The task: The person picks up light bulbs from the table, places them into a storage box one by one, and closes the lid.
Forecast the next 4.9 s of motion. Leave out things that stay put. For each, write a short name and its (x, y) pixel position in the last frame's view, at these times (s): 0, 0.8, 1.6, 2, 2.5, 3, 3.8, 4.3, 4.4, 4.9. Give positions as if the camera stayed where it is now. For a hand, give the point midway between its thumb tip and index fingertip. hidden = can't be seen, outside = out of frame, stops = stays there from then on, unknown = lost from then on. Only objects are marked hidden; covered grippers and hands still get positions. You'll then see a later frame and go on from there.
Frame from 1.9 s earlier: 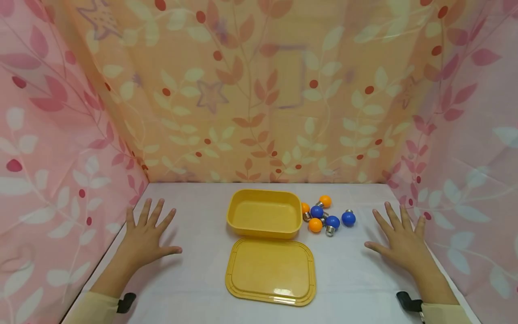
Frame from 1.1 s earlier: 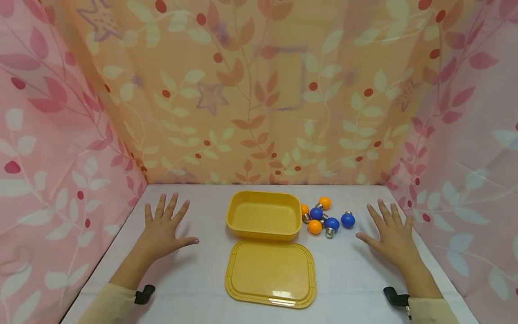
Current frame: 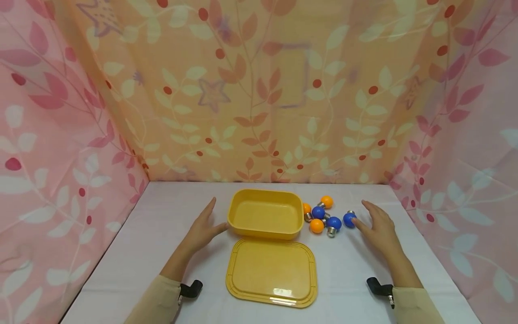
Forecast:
blue light bulb: (350, 220) (350, 219) (351, 218) (342, 206) (312, 190) (278, 193) (249, 213) (244, 221) stops
left hand: (220, 212) (231, 216) (235, 217) stops
right hand: (358, 211) (351, 217) (352, 218) (344, 207) (312, 191) (277, 193) (248, 213) (244, 223) (243, 223) (249, 207)

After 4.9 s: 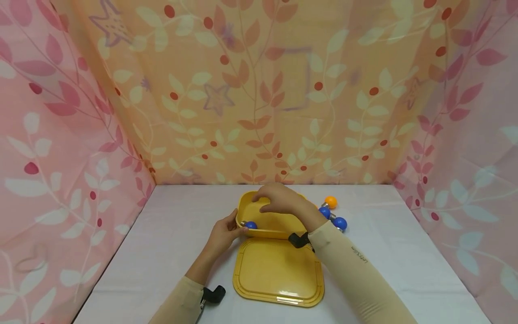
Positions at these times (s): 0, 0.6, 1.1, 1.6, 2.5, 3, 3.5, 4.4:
blue light bulb: (341, 224) (341, 224) (341, 224) (341, 224) (340, 225) (335, 215) (310, 193) (261, 190)
right hand: (255, 208) (288, 213) (312, 210) (338, 208) (339, 224) (334, 214) (310, 192) (258, 189)

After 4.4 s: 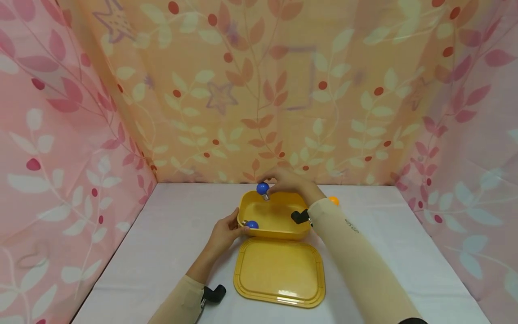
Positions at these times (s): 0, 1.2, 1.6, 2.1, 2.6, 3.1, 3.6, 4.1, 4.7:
blue light bulb: (263, 190) (254, 206) (251, 208) stops
right hand: (260, 189) (251, 205) (253, 201) (261, 188) (279, 190) (300, 205) (313, 219) (326, 222) (329, 228)

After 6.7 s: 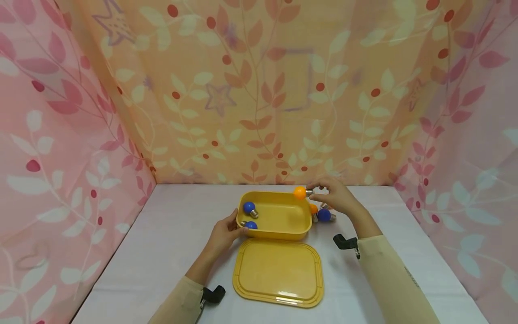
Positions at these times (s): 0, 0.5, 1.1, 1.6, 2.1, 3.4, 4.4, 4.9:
orange light bulb: (300, 193) (277, 190) (270, 200) (268, 205) (268, 207) (281, 206) stops
right hand: (307, 194) (283, 189) (275, 198) (272, 202) (272, 204) (300, 203) (329, 202) (334, 209)

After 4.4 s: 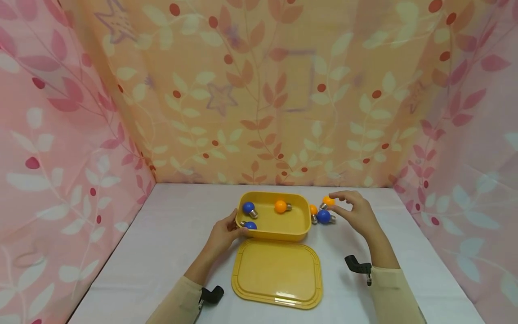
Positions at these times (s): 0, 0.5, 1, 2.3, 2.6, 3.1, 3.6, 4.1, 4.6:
blue light bulb: (324, 217) (324, 217) (324, 217) (324, 217) (325, 216) (325, 207) (312, 192) (286, 190) (267, 201)
right hand: (329, 203) (334, 211) (333, 217) (331, 220) (332, 218) (334, 211) (321, 194) (293, 189) (273, 197)

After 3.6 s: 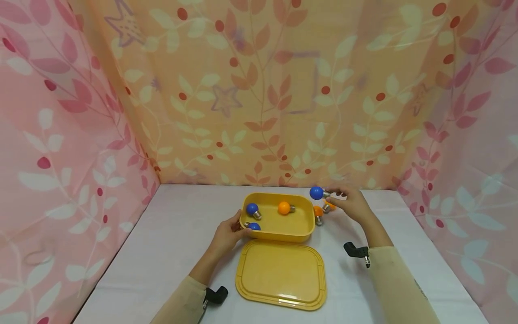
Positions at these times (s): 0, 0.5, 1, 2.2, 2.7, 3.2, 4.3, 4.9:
blue light bulb: (316, 193) (290, 191) (271, 201) (266, 208) stops
right hand: (325, 196) (296, 190) (277, 198) (267, 203) (275, 197) (286, 197) (312, 211) (322, 211)

